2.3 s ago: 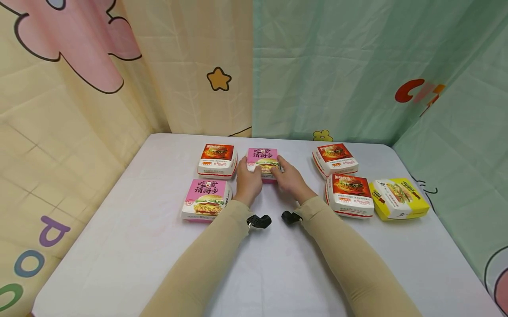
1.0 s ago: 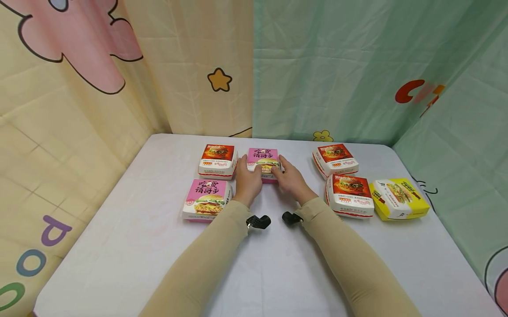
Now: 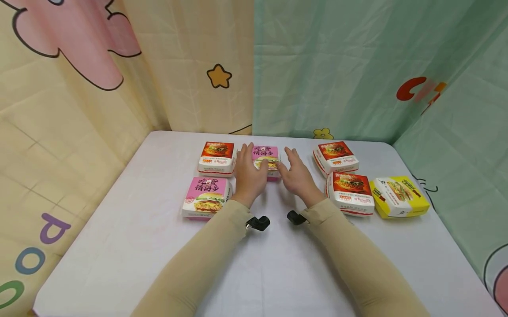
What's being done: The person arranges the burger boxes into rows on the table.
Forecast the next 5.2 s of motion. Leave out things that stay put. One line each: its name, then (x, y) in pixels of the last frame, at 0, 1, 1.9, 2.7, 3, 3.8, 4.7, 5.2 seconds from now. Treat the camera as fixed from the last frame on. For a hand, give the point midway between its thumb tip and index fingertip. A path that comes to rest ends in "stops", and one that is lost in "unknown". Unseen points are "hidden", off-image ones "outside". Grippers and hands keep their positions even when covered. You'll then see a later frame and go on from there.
red and white burger box: (350, 193) (350, 193) (346, 192) (346, 192) (346, 193) (343, 192) (337, 192) (332, 191)
left hand: (257, 150) (302, 168) (331, 187) (334, 190) (334, 190) (331, 191) (324, 188) (319, 188)
right hand: (280, 154) (335, 165) (353, 185) (353, 189) (353, 189) (350, 189) (353, 186) (349, 185)

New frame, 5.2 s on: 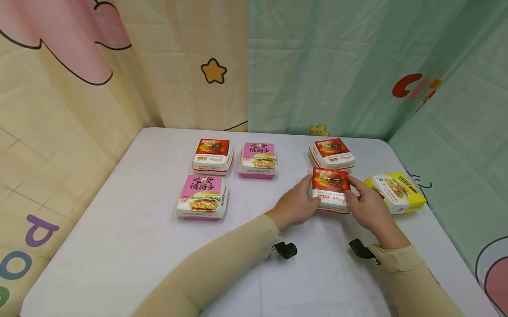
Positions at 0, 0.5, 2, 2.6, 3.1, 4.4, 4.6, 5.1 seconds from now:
red and white burger box: (330, 189) (320, 191) (283, 198) (272, 197) (267, 197) (263, 196) stops
left hand: (316, 186) (305, 188) unknown
right hand: (346, 182) (335, 184) (297, 194) (287, 193) (281, 194) (275, 194) stops

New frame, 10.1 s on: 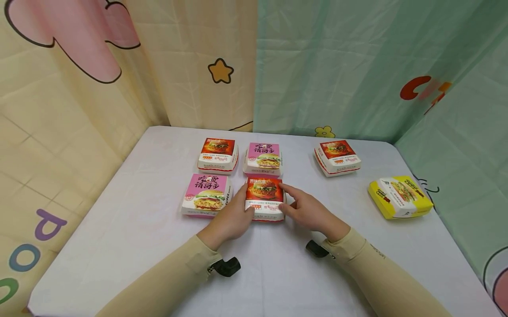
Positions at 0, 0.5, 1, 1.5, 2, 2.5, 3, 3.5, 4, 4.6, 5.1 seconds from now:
right hand: (277, 197) (277, 197) (278, 196) (277, 196) (277, 197) (279, 195) (294, 184) (307, 177) (331, 166) (345, 154) (347, 149)

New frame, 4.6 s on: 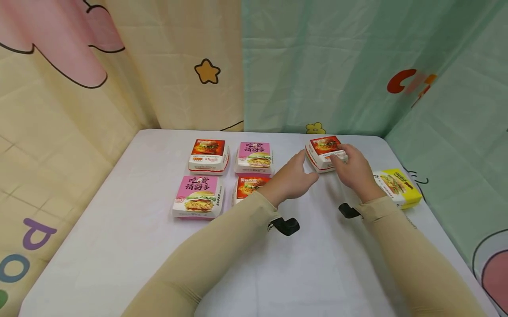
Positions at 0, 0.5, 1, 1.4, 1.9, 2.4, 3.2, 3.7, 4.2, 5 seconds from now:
red and white burger box: (326, 152) (326, 152) (324, 152) (322, 152) (320, 154) (318, 154) (311, 156) (310, 157) stops
left hand: (312, 160) (314, 156) (314, 153) (314, 155) (312, 156) (309, 158) (302, 160) (299, 160) stops
right hand: (334, 150) (337, 145) (335, 151) (332, 152) (331, 153) (329, 155) (321, 157) (319, 158) stops

